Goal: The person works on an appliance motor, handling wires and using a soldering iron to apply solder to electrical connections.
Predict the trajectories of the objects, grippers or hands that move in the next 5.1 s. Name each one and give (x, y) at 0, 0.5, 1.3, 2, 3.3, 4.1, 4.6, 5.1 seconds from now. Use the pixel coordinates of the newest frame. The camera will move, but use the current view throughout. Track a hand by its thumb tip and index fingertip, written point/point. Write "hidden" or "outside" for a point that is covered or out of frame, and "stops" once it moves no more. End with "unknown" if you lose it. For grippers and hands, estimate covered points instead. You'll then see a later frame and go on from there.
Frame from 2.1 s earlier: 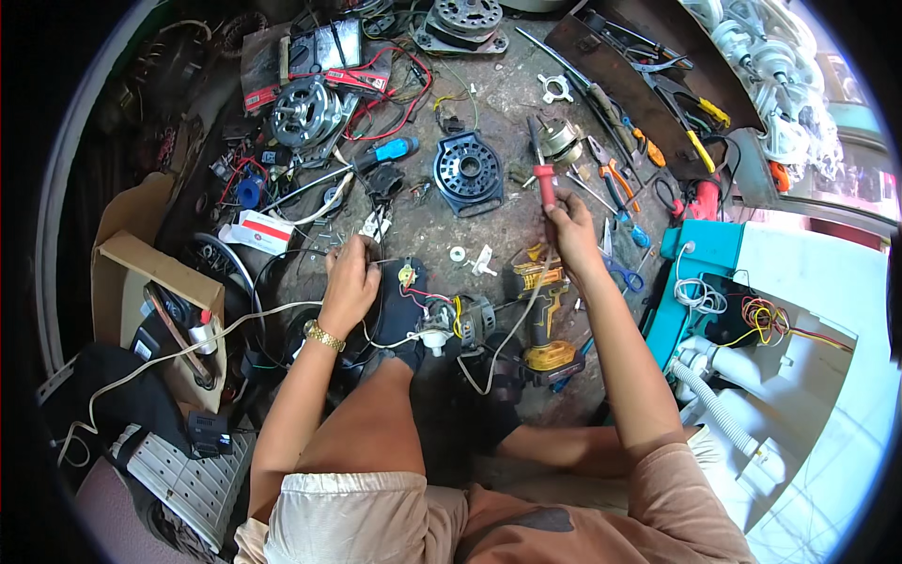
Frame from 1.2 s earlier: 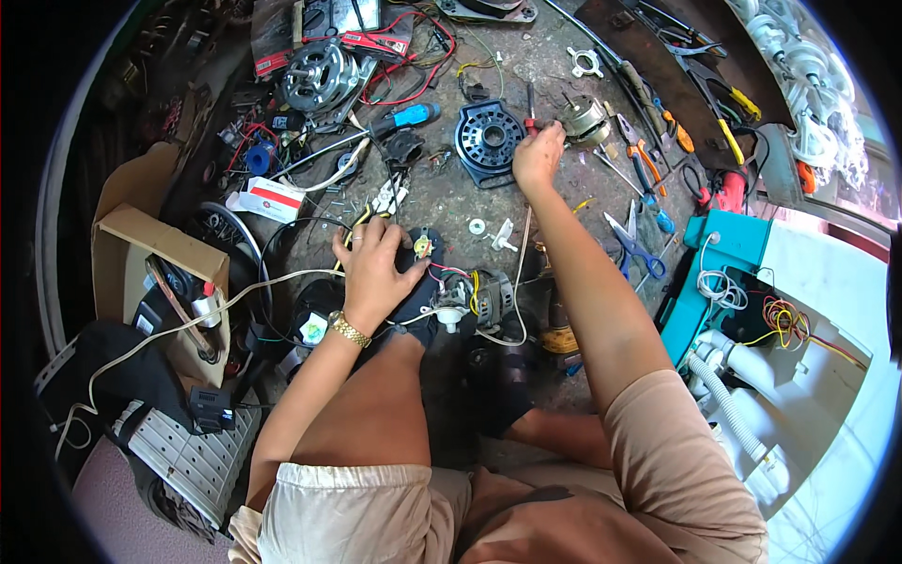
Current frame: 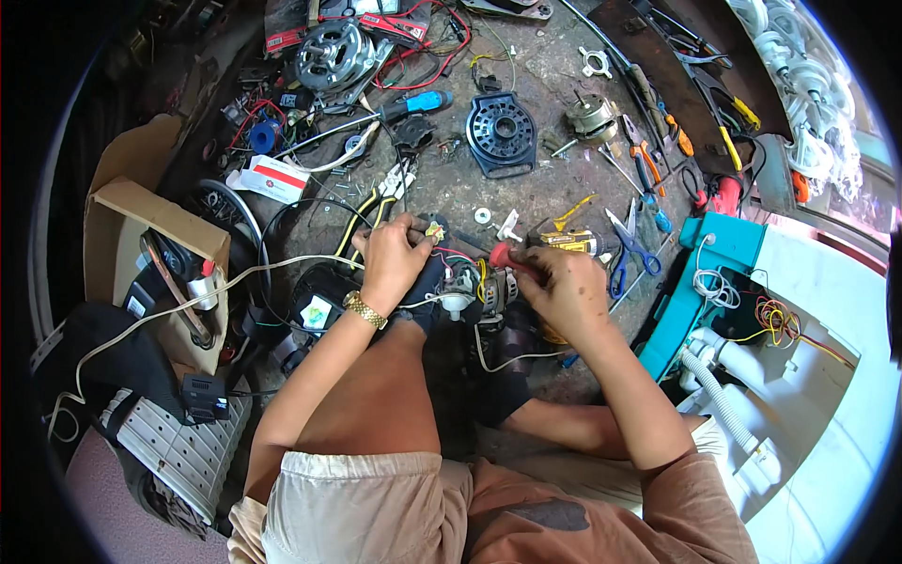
red-handled soldering iron: (500, 257) (492, 258) (486, 258) (509, 245) (487, 265) (487, 263) (490, 247) (576, 207)
small round circuit board with wires: (434, 233) (432, 232) (431, 230) (423, 234) (435, 232) (434, 229) (432, 207) (449, 215)
left hand: (432, 242)/(424, 236) (430, 241)/(422, 235) (428, 242)/(419, 234) (422, 243)/(410, 239) (427, 235)/(419, 237) (425, 231)/(420, 227) (424, 210)/(418, 210) (440, 215)/(437, 210)
right hand: (522, 277)/(522, 263) (512, 280)/(511, 265) (503, 280)/(505, 265) (526, 274)/(526, 259) (503, 291)/(501, 276) (504, 290)/(502, 273) (503, 271)/(504, 252) (547, 223)/(542, 228)

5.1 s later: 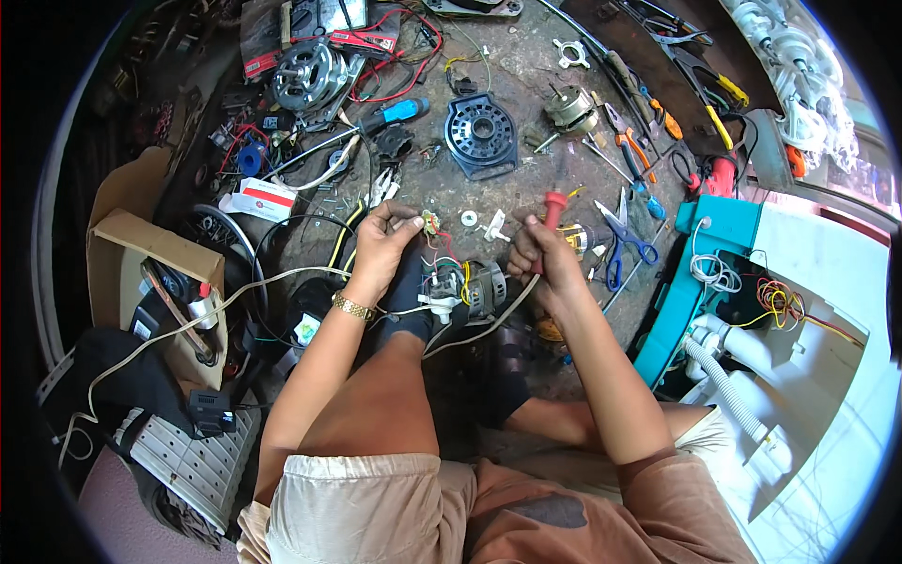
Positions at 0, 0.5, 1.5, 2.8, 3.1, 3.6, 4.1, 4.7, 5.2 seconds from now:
red-handled soldering iron: (555, 202) (466, 196) (534, 199) (540, 201) (543, 204) (557, 208) (595, 143) (510, 89) (508, 105)
small round circuit board with wires: (430, 221) (427, 225) (401, 235) (398, 242) (402, 239) stops
left hand: (421, 222)/(418, 217) (419, 225)/(413, 221) (395, 235)/(385, 224) (389, 247)/(377, 233) (395, 243)/(382, 229) (369, 218)/(354, 205) (311, 204)/(305, 197) (351, 255)/(354, 233) (358, 253)/(360, 229)
right hand: (528, 221)/(523, 226) (443, 230)/(450, 220) (508, 219)/(506, 226) (534, 221)/(535, 215) (537, 224)/(536, 220) (553, 232)/(548, 225) (582, 164)/(581, 170) (505, 112)/(521, 109) (504, 127)/(538, 104)

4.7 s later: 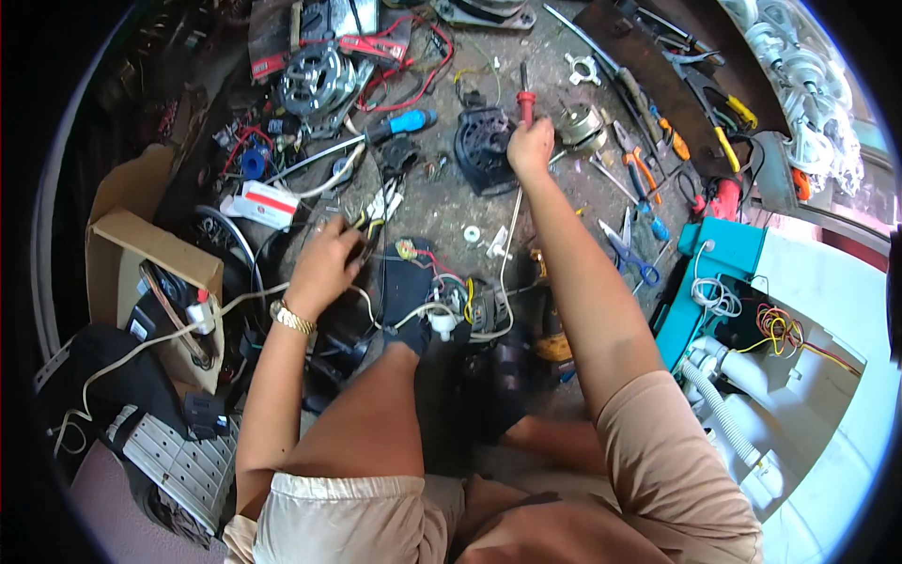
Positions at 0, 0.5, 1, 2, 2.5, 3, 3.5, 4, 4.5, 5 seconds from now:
red-handled soldering iron: (526, 100) (523, 118) stops
left hand: (355, 263)/(359, 241) (362, 263)/(365, 238) (345, 257)/(341, 241) (346, 254)/(345, 245) (391, 278)/(394, 268) (394, 280)/(394, 268) (403, 269)/(403, 254) (401, 265)/(400, 249) (436, 254)/(433, 246) (415, 248)/(416, 247)
right hand: (519, 123)/(536, 122) (517, 140)/(553, 118) (521, 239)/(524, 229) (517, 214)/(514, 211) (464, 254)/(466, 252) (442, 275)/(466, 271) (445, 244)/(464, 233) (451, 246)/(464, 239) (447, 262)/(447, 259) (420, 263)/(423, 256)

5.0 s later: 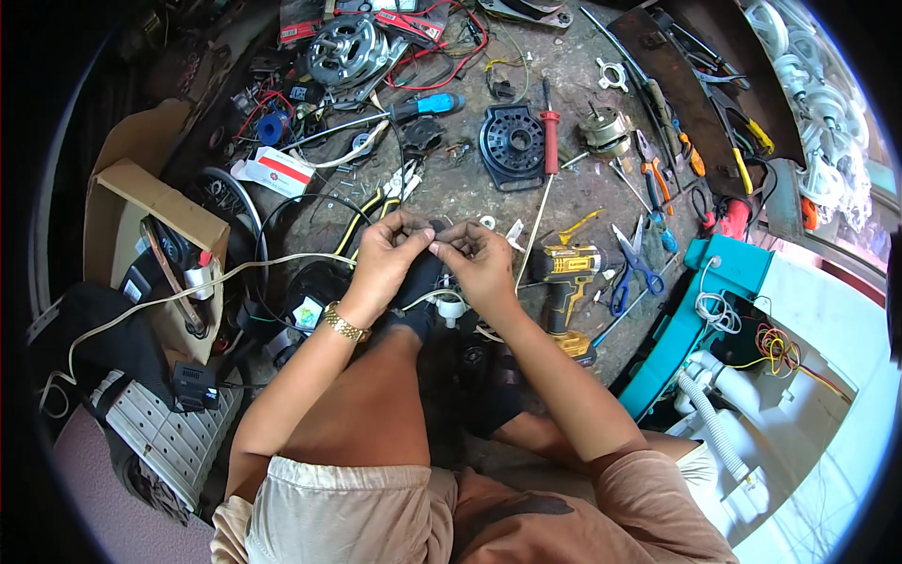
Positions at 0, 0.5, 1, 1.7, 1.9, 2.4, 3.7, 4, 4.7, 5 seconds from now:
left hand: (430, 233)/(430, 231) (420, 244)/(415, 247) (420, 241)/(412, 244) (416, 235)/(410, 213) (422, 244)/(410, 220) (427, 246)/(413, 229) (417, 223)/(422, 218) (425, 223)/(426, 218) (424, 228)/(424, 222) (419, 230)/(417, 217)

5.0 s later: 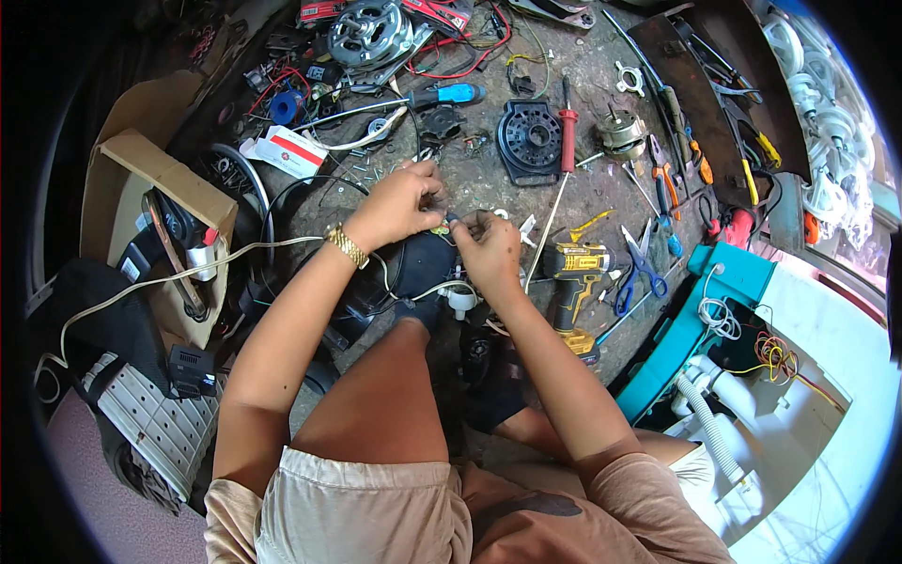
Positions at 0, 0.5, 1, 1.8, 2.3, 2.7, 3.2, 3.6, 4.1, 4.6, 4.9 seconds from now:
left hand: (434, 220)/(432, 207) (435, 232)/(434, 215) (427, 217)/(426, 206) (432, 227)/(438, 214) (443, 246)/(426, 236) (434, 233)/(426, 229) (430, 228)/(422, 222) (431, 231)/(424, 221) (431, 243)/(422, 234) stops
right hand: (456, 224)/(464, 230) (455, 223)/(462, 229) (456, 221)/(460, 231) (451, 234)/(451, 227) (451, 234)/(454, 228) (448, 228)/(454, 222) (439, 226)/(455, 221) (442, 223)/(460, 220) (450, 216)/(462, 211) stops

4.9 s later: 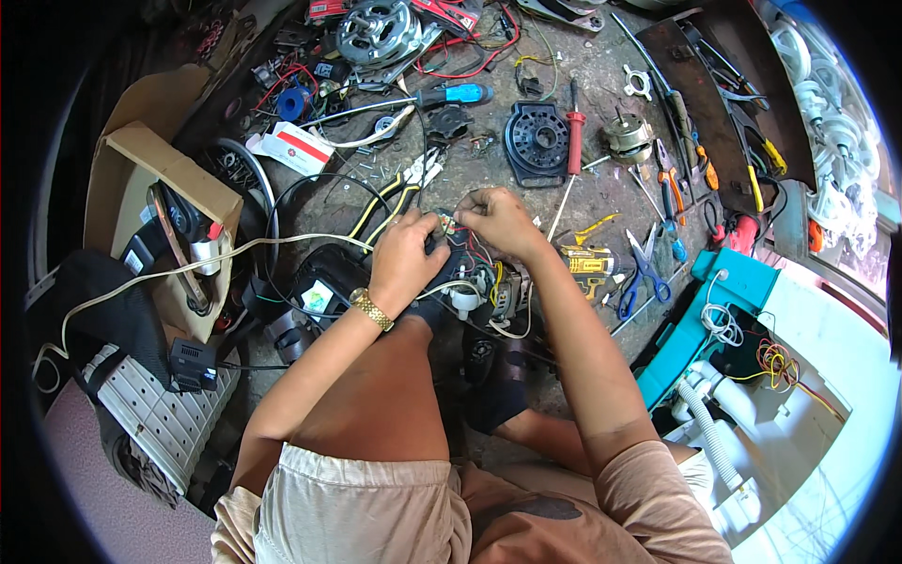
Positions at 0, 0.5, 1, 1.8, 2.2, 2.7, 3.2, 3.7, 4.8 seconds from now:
red-handled soldering iron: (575, 120) (575, 120) (575, 120) (595, 126) (547, 212) (530, 220) stops
thin solder wire: hidden hidden hidden (418, 187) (430, 201) stops
left hand: (441, 246)/(433, 234) (442, 248)/(436, 231) (439, 251)/(434, 232) (412, 189)/(406, 186) (435, 209)/(432, 203) (430, 215)/(428, 204) (436, 213)/(430, 204) stops
right hand: (458, 218)/(463, 213) (461, 226)/(463, 220) (457, 224)/(465, 217) (591, 159)/(602, 146) (566, 226)/(571, 211) (548, 232)/(558, 218) stops

